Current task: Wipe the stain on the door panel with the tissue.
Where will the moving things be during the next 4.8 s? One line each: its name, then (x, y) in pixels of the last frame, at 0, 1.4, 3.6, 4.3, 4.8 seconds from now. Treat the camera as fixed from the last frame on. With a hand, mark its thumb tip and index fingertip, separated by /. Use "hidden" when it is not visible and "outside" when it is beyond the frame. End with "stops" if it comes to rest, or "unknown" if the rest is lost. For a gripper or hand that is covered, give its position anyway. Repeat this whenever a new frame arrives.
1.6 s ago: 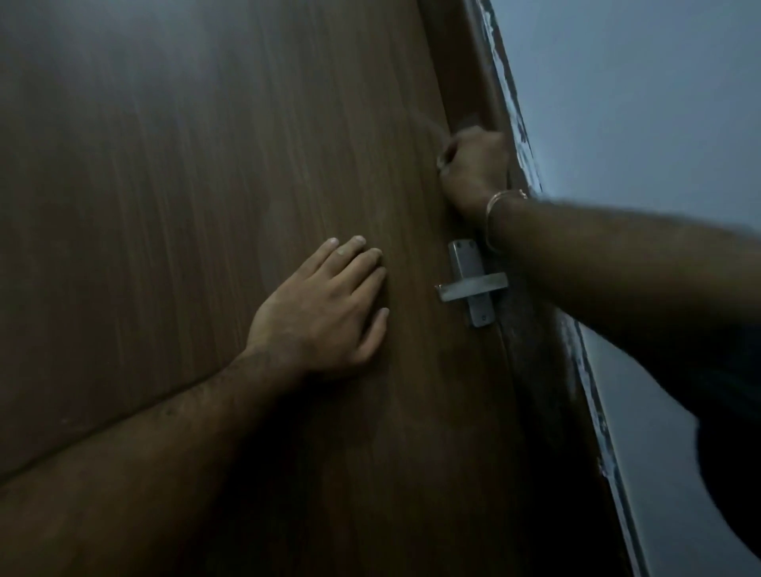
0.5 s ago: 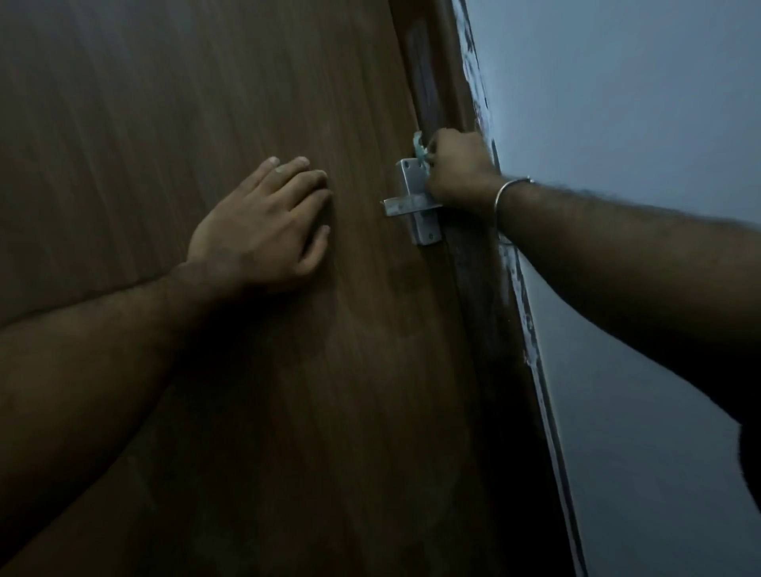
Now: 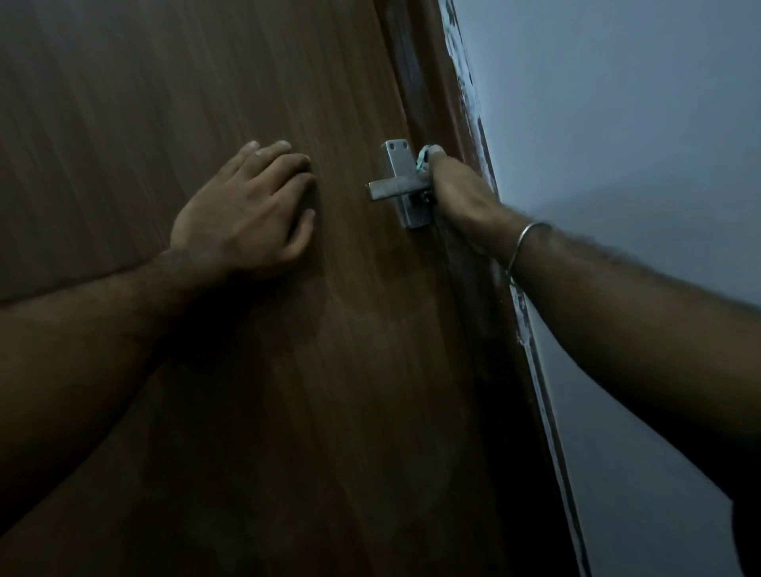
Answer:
crumpled pale green tissue: (424, 159) (440, 255) hidden hidden hidden
right hand: (432, 145)/(424, 167) (460, 268)/(451, 250) (440, 161)/(423, 153) unknown

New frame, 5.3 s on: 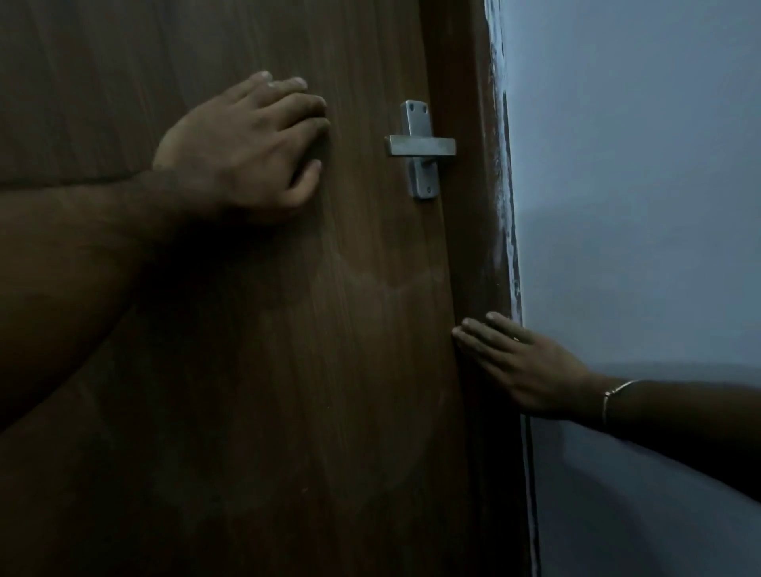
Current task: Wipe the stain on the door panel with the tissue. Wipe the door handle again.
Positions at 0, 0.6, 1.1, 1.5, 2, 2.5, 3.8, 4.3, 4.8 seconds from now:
crumpled pale green tissue: hidden (431, 254) (347, 245) (277, 279) (427, 242) outside (420, 133) (432, 121) (402, 122)
left hand: (324, 161)/(321, 110) (325, 161)/(316, 109) (327, 162)/(318, 111) (324, 162)/(317, 117) (294, 105)/(308, 61) outside (379, 141)/(388, 154) (390, 126)/(415, 130) (382, 131)/(403, 142)
right hand: (494, 376)/(470, 341) (449, 258)/(445, 247) (360, 266)/(348, 253) (308, 300)/(280, 284) (437, 258)/(430, 242) outside (428, 134)/(421, 131) (450, 118)/(438, 104) (418, 114)/(406, 106)

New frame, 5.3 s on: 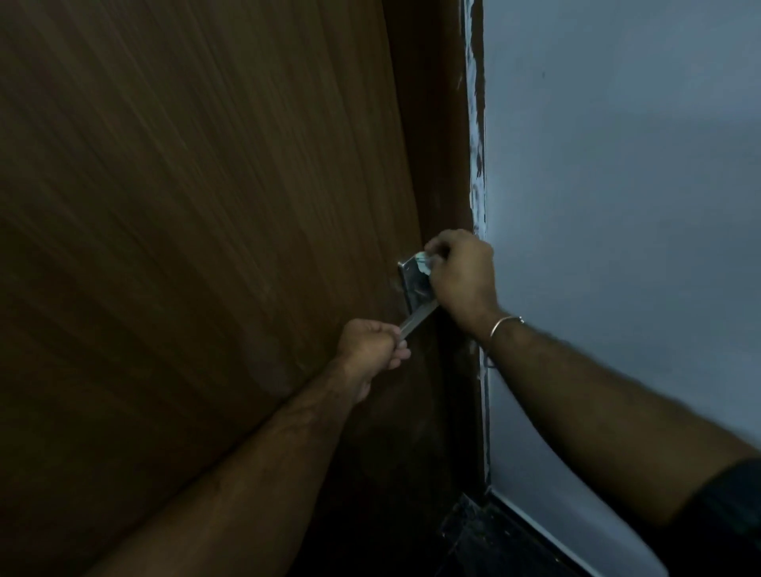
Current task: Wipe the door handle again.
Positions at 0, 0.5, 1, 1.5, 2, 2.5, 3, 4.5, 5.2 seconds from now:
crumpled pale green tissue: (423, 263) (394, 261) (407, 269) (418, 274) (411, 277) (416, 284) (421, 290) hidden (402, 262)
right hand: (434, 258)/(426, 250) (403, 258)/(396, 251) (421, 264)/(413, 256) (428, 270)/(421, 259) (421, 272)/(411, 267) (414, 296)/(407, 286) (426, 310)/(420, 300) (408, 284)/(409, 256) (410, 260)/(401, 249)

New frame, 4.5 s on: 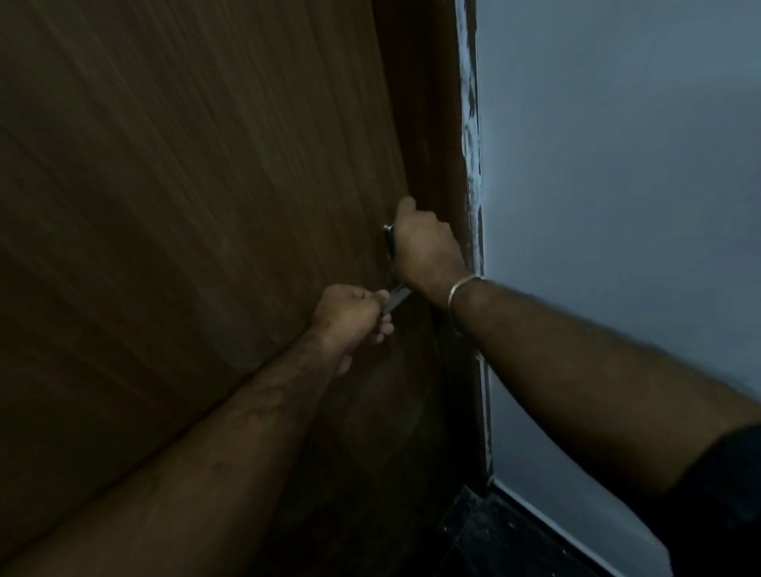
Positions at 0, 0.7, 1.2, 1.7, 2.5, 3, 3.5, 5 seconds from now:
crumpled pale green tissue: hidden (388, 222) (446, 267) (398, 270) (415, 254) (400, 271) (411, 234) (390, 306)
left hand: (382, 291)/(388, 305) (382, 289)/(388, 305) (382, 289)/(388, 303) (382, 289)/(388, 304) (379, 291)/(386, 303) (379, 293)/(388, 306) (373, 290)/(383, 301) (361, 276)/(389, 303)
right hand: (396, 249)/(396, 218) (396, 219)/(387, 207) (459, 268)/(450, 255) (405, 279)/(419, 269) (425, 251)/(416, 245) (394, 300)/(391, 279) (416, 248)/(406, 233) (397, 309)/(382, 299)

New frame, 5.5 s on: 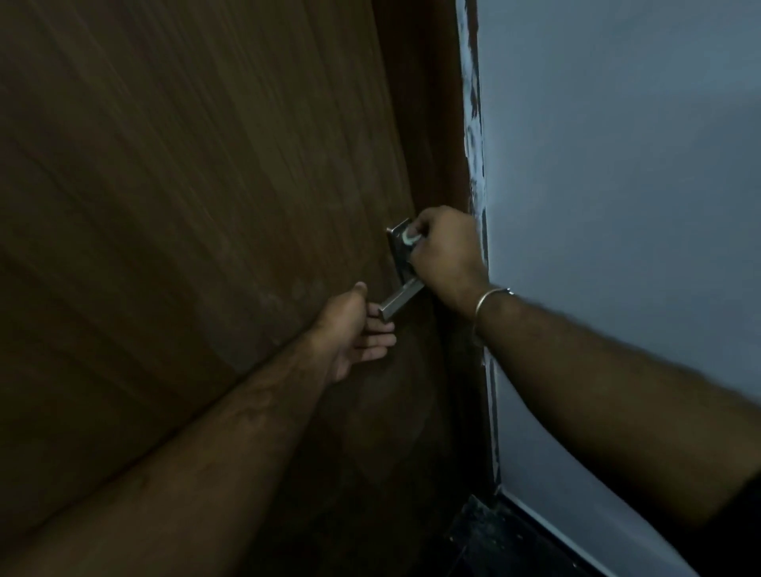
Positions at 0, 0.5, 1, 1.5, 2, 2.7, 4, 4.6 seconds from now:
crumpled pale green tissue: (411, 237) (404, 233) (396, 230) (386, 309) (388, 310) hidden (394, 303) (412, 328)
left hand: (361, 283)/(384, 310) (362, 287)/(389, 314) (361, 283)/(388, 309) (368, 289)/(393, 306) (366, 278)/(394, 303) (352, 287)/(384, 322) (369, 296)/(399, 321) (367, 291)/(394, 320)
right hand: (417, 247)/(407, 234) (388, 264)/(382, 264) (400, 224)/(390, 212) (390, 307)/(379, 291) (397, 308)/(381, 300) (440, 291)/(420, 273) (400, 313)/(386, 304) (414, 330)/(411, 314)

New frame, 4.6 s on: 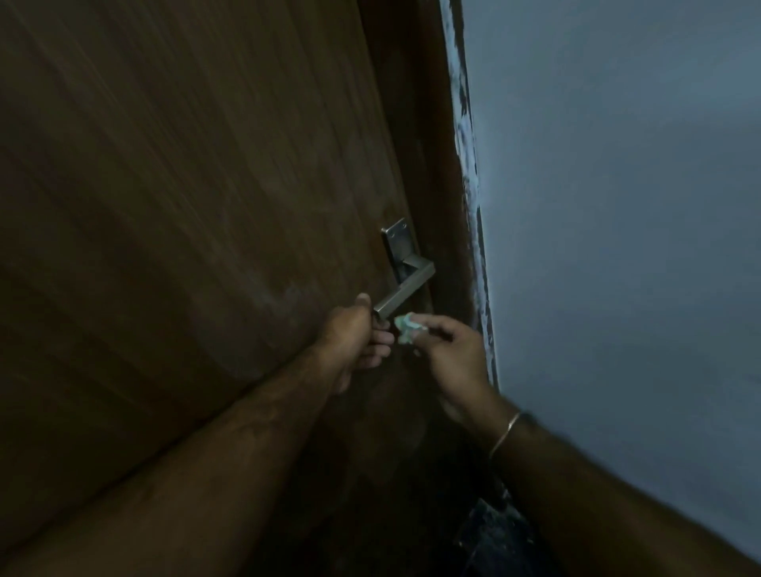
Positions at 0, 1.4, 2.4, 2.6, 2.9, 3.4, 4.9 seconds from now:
crumpled pale green tissue: (409, 328) (330, 280) (333, 137) (366, 130) (369, 167) (385, 146) (363, 247)
left hand: (362, 292)/(391, 321) (313, 138)/(327, 192) (328, 140)/(321, 166) (323, 132)/(322, 144) (283, 96)/(282, 109) (281, 85)/(285, 101) (284, 122)/(293, 150)
right hand: (411, 330)/(408, 314) (324, 294)/(324, 280) (338, 151)/(333, 142) (369, 137)/(366, 121) (370, 179)/(363, 162) (390, 167)/(386, 150) (367, 259)/(357, 246)

